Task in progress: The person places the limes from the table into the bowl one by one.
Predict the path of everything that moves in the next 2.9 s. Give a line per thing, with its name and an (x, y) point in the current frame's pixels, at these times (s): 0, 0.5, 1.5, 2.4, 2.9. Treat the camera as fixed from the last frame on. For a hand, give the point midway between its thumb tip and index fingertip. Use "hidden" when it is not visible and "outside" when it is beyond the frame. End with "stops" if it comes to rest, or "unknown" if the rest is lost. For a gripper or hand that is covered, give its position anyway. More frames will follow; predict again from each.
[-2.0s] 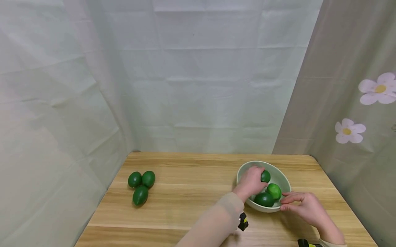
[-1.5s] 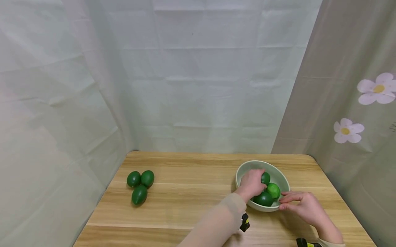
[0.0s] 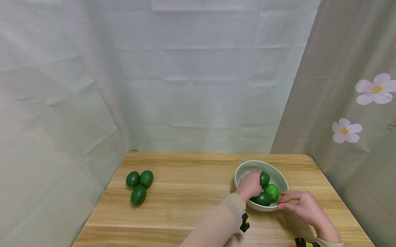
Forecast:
left hand: (255, 179) (255, 178) (253, 169) (236, 163) (226, 167)

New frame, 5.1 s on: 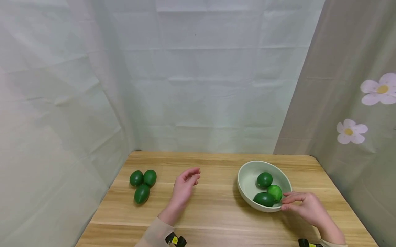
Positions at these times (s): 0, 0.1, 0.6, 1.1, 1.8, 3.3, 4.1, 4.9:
left hand: (193, 172) (190, 174) (173, 180) (161, 181) (139, 182) (134, 193) stops

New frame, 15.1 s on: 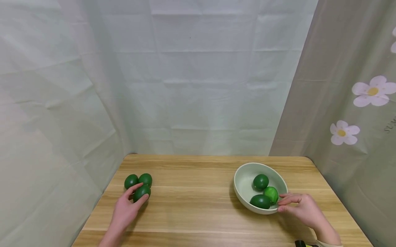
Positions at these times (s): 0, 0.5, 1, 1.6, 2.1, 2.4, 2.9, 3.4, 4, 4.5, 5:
dark green lime: (142, 193) (153, 188) (166, 184) (180, 181) (182, 180) (184, 180) (190, 179) (201, 178) (214, 182) (223, 181) (229, 180)
left hand: (139, 189) (150, 184) (162, 180) (175, 177) (177, 176) (180, 176) (186, 176) (198, 175) (212, 178) (221, 178) (229, 177)

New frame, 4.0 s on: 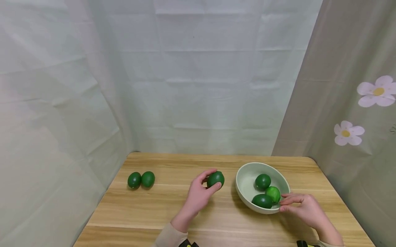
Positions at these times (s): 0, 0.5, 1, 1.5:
dark green lime: (215, 180) (224, 180) (231, 179) (237, 179)
left hand: (213, 177) (223, 177) (230, 176) (237, 177)

